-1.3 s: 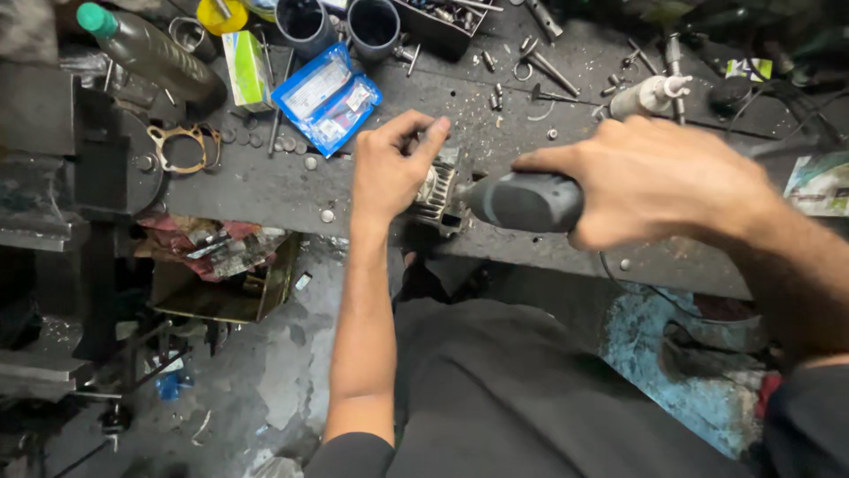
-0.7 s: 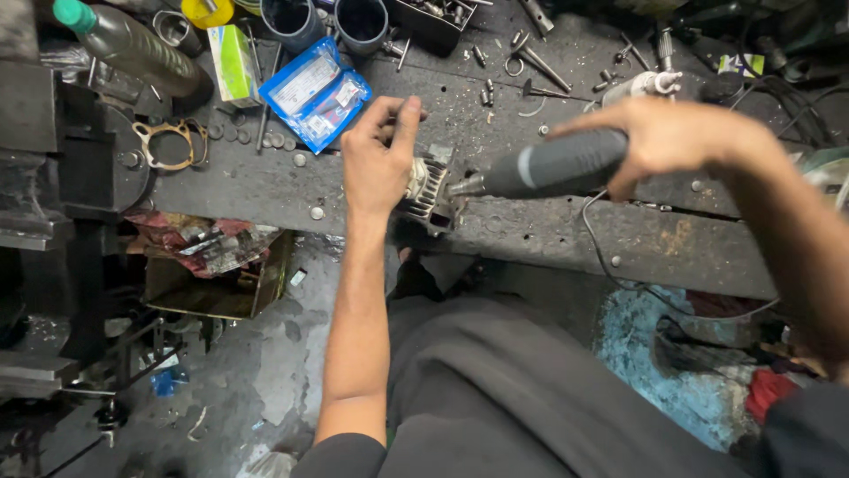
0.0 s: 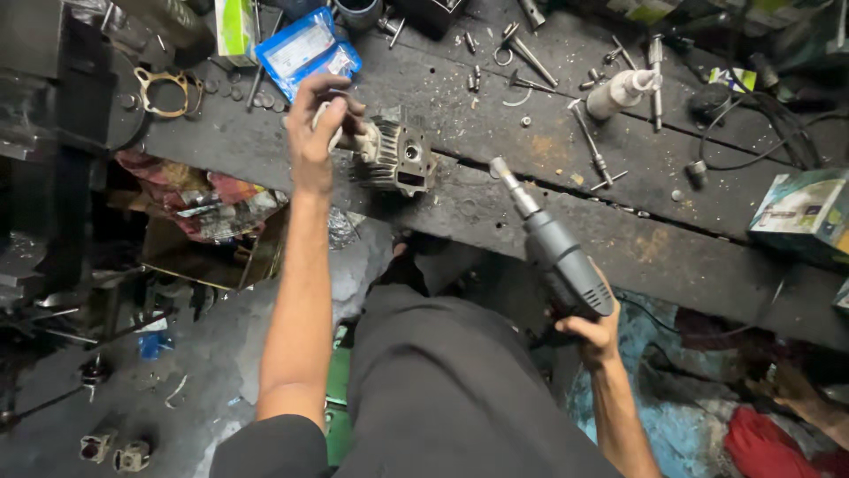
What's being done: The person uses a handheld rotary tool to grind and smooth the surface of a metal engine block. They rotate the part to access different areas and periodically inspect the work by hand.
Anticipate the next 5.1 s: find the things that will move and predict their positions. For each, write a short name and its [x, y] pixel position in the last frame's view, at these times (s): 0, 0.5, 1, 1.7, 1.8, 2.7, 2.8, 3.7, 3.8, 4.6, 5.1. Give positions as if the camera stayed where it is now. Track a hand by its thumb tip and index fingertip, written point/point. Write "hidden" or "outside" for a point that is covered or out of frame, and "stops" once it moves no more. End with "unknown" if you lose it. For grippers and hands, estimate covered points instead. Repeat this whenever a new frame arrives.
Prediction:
dark gray electric drill: [560, 263] [551, 276] [555, 283] [534, 216] [499, 184] [601, 243] [612, 253] [645, 189] [643, 213] stops
finned metal engine cylinder head: [395, 157] [429, 165] [457, 175] [411, 155] [404, 153] [429, 155] [429, 155] [429, 155] [429, 155] [414, 180] [421, 174]
left hand: [340, 107]/[344, 92] [467, 117]/[453, 127] [485, 118]/[479, 120] [310, 191]/[310, 177] [304, 197]/[303, 184] [273, 221]/[281, 226] [270, 209]/[277, 214] [342, 229]/[333, 219] [374, 220]/[357, 197] [421, 220]/[368, 169] [425, 226]/[376, 185]
right hand: [568, 323]/[579, 261] [564, 346]/[576, 280] [570, 356]/[582, 288] [537, 283]/[563, 212] [509, 250]/[524, 176] [592, 289]/[652, 253] [609, 304]/[656, 265] [603, 225]/[635, 192] [565, 231]/[582, 203] [484, 227]/[491, 196] [447, 179]/[467, 125]

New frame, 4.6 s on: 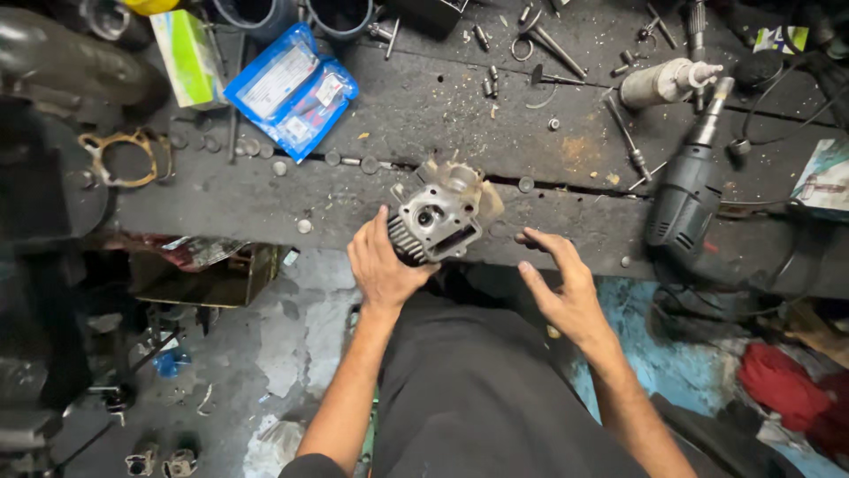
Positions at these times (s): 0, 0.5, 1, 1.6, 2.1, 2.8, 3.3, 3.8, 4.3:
finned metal engine cylinder head: [438, 219] [446, 213] [449, 220] [417, 234] [459, 227] [474, 261] [497, 179] [510, 190] [499, 184]
left hand: [446, 253]/[382, 208] [451, 261]/[392, 222] [458, 260]/[397, 219] [373, 243]/[432, 223] [421, 256]/[501, 238] [456, 302]/[437, 218] [488, 235]/[442, 139] [401, 170]/[408, 159] [397, 145]/[418, 148]
right hand: [523, 269]/[529, 233] [477, 217]/[497, 151] [474, 218]/[483, 187] [531, 337]/[511, 283] [630, 290]/[625, 266] [679, 270]/[689, 269] [584, 255]/[606, 236] [677, 189]/[706, 164] [556, 195]/[571, 153]

